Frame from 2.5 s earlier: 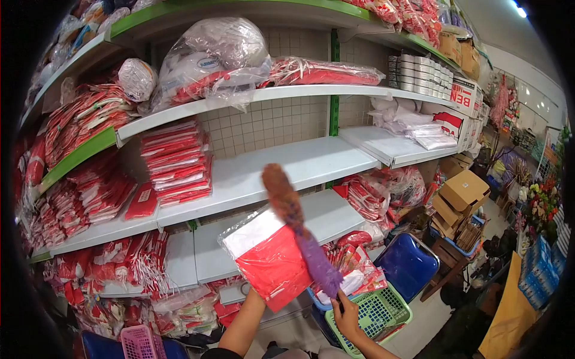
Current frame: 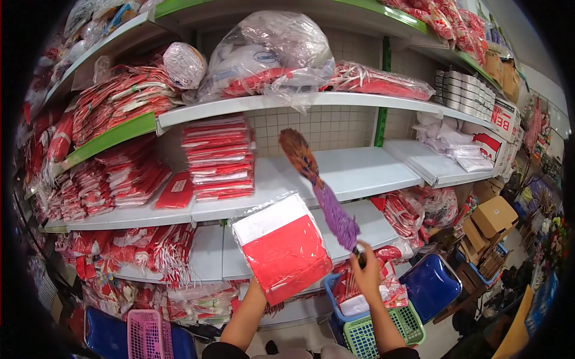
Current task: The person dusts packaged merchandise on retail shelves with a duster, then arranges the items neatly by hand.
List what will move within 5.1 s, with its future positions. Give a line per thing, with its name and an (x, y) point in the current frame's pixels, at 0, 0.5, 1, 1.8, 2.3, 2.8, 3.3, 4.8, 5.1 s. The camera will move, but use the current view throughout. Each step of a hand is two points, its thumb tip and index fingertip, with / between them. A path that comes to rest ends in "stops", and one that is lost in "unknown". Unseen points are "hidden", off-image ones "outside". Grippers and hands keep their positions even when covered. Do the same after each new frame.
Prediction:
purple and brown feather duster: (327, 199) (318, 175) (322, 179) stops
square red and white flag packet: hidden hidden (244, 208) (259, 137) (215, 129) (218, 126) (209, 128) hidden hidden
right hand: (354, 257)/(359, 244) (319, 207)/(324, 190) (228, 225)/(255, 192) (291, 133)/(274, 119) (251, 105)/(248, 108) (237, 124)/(248, 116) (232, 120)/(243, 113) (387, 357)/(391, 354) (390, 357)/(398, 353)

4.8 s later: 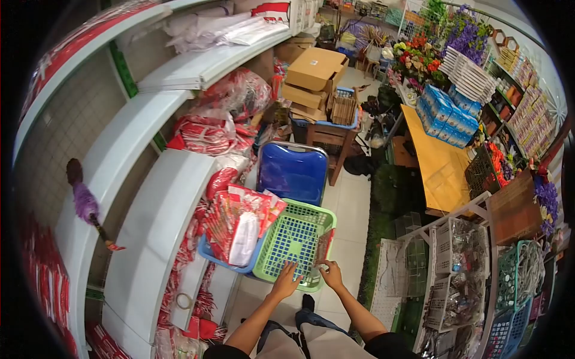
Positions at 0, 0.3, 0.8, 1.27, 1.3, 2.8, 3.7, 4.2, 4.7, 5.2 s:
purple and brown feather duster: (84, 202) (84, 202) (84, 202) (84, 202) (84, 202) (84, 202) (111, 285) (133, 260) (148, 264) (170, 228)
labelled red and white flag packet: (322, 252) (327, 246) (324, 250) (328, 249) (328, 250) (104, 297) (89, 274) (125, 257) (153, 254) (118, 246)
left hand: (302, 277)/(296, 263) (313, 282)/(304, 271) (300, 286)/(292, 277) (289, 262)/(302, 265) (287, 260)/(304, 262) (98, 308)/(101, 292) (87, 290)/(91, 276) (116, 269)/(125, 255) (140, 268)/(149, 255) (120, 261)/(129, 253)
right hand: (319, 268)/(319, 262) (321, 263)/(324, 253) (329, 264)/(326, 254) (354, 248)/(341, 242) (356, 246)/(343, 241) (88, 215)/(102, 217) (165, 305)/(164, 299) (202, 284)/(202, 276) (226, 280)/(225, 272) (236, 264)/(239, 258)

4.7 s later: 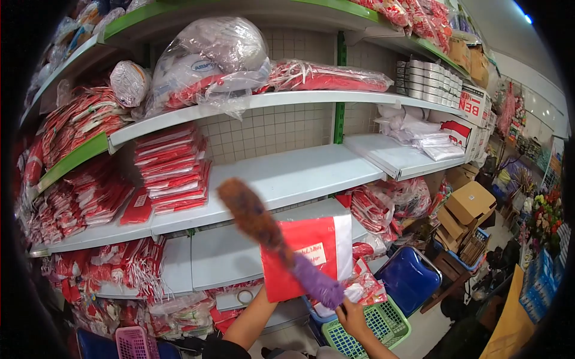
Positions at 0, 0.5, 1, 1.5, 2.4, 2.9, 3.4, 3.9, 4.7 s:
purple and brown feather duster: (292, 258) (326, 252) (326, 255) (352, 214) (351, 240) (378, 219) (370, 199) (264, 272) (276, 274)
labelled red and white flag packet: (307, 256) (291, 231) (299, 226) (308, 244) (295, 243) (309, 263) (342, 269) (302, 268) (290, 253)
left hand: (285, 254)/(299, 254) (278, 239)/(291, 241) (282, 232)/(295, 234) (294, 238)/(307, 240) (287, 240)/(300, 241) (293, 259)/(305, 261) (287, 263)/(297, 265) (277, 276)/(296, 277) (269, 258)/(291, 255)
right hand: (336, 306)/(341, 302) (347, 304)/(352, 302) (359, 303)/(361, 300) (366, 280)/(367, 276) (358, 303)/(360, 300) (367, 279)/(366, 272) (356, 275)/(361, 258) (310, 312)/(312, 299) (332, 309)/(336, 302)

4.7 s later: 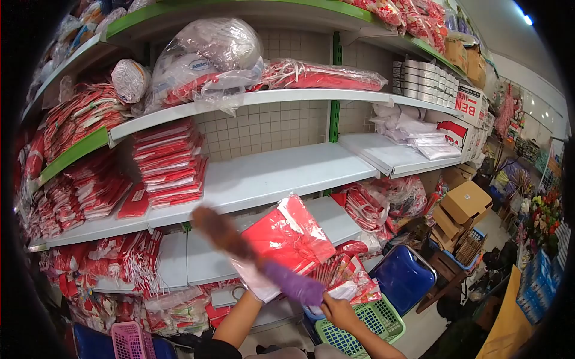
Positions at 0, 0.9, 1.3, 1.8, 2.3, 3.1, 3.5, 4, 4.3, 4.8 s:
purple and brown feather duster: (265, 265) (268, 248) (299, 227) (311, 179) (285, 174) stops
labelled red and white flag packet: (281, 247) (273, 243) (262, 249) (258, 243) (248, 244) (279, 216) (241, 190) (171, 136) (158, 134) (154, 134)
left hand: (261, 251)/(282, 249) (257, 245)/(278, 242) (253, 247)/(273, 244) (243, 245)/(263, 240) (236, 244)/(255, 238) (242, 234)/(241, 225) (199, 221)/(196, 205) (137, 158)/(137, 149) (137, 152)/(137, 144) (138, 150)/(132, 140)
right hand: (323, 303)/(326, 296) (324, 292)/(327, 285) (328, 284)/(332, 278) (329, 237)/(331, 229) (303, 205)/(300, 187) (305, 214)/(300, 210) (267, 189)/(263, 186) (204, 113)/(197, 114) (186, 124)/(193, 117) (180, 125)/(190, 115)

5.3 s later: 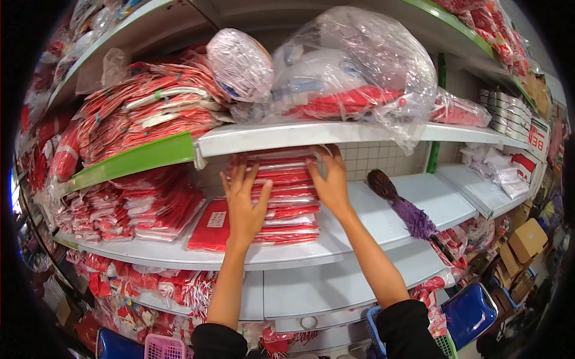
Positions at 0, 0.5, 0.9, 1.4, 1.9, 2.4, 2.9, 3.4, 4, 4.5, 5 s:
purple and brown feather duster: (410, 214) (410, 214) (410, 214) (410, 214) (410, 214) (410, 214) (410, 214) (410, 214) (410, 215) (396, 252) (425, 272)
narrow flag packet with red strings: (401, 335) (401, 335) (401, 335) (401, 335) (407, 335) (417, 332) (438, 327) (455, 288) (366, 262) (374, 259) (415, 283)
left hand: (268, 183)/(256, 163) (357, 275)/(358, 266) (408, 328)/(411, 322) (410, 347)/(415, 336) (414, 327)/(417, 315) (419, 331)/(420, 325) (441, 319)/(451, 314) (442, 270)/(450, 271) (358, 236)/(391, 236) (364, 237)/(390, 235) (409, 263)/(424, 260)
right hand: (313, 162)/(315, 148) (386, 287)/(386, 277) (412, 343)/(413, 338) outside (426, 334)/(431, 330) (429, 335)/(432, 332) (465, 322)/(461, 317) (488, 286)/(486, 271) (429, 231)/(439, 220) (435, 291)/(438, 283) (470, 309)/(471, 302)

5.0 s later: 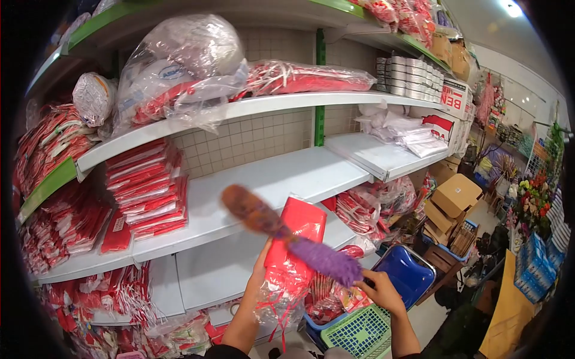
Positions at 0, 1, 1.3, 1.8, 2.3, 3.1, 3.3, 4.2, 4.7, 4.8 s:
purple and brown feather duster: (298, 244) (310, 267) (346, 234) (361, 222) (292, 226) (321, 247) (306, 261) (281, 285) (268, 270) (276, 247)
narrow flag packet with red strings: (292, 256) (311, 248) (303, 257) (328, 269) (323, 281) (301, 266) (304, 265) (300, 263) (276, 258) (267, 259)
left hand: (262, 236)/(287, 232) (273, 248)/(288, 240) (279, 239)/(297, 231) (309, 253)/(315, 248) (301, 266)/(319, 269) (279, 269)/(299, 262) (277, 266)/(297, 258) (269, 271)/(290, 261) (250, 263)/(277, 253) (245, 254)/(275, 245)
right hand: (357, 280)/(358, 271) (362, 313)/(363, 308) (370, 295)/(372, 298) (353, 276)/(349, 269) (317, 288)/(319, 275) (355, 303)/(359, 299) (353, 309)/(355, 305) (346, 322)/(347, 316) (333, 304)/(332, 296) (331, 289)/(331, 282)

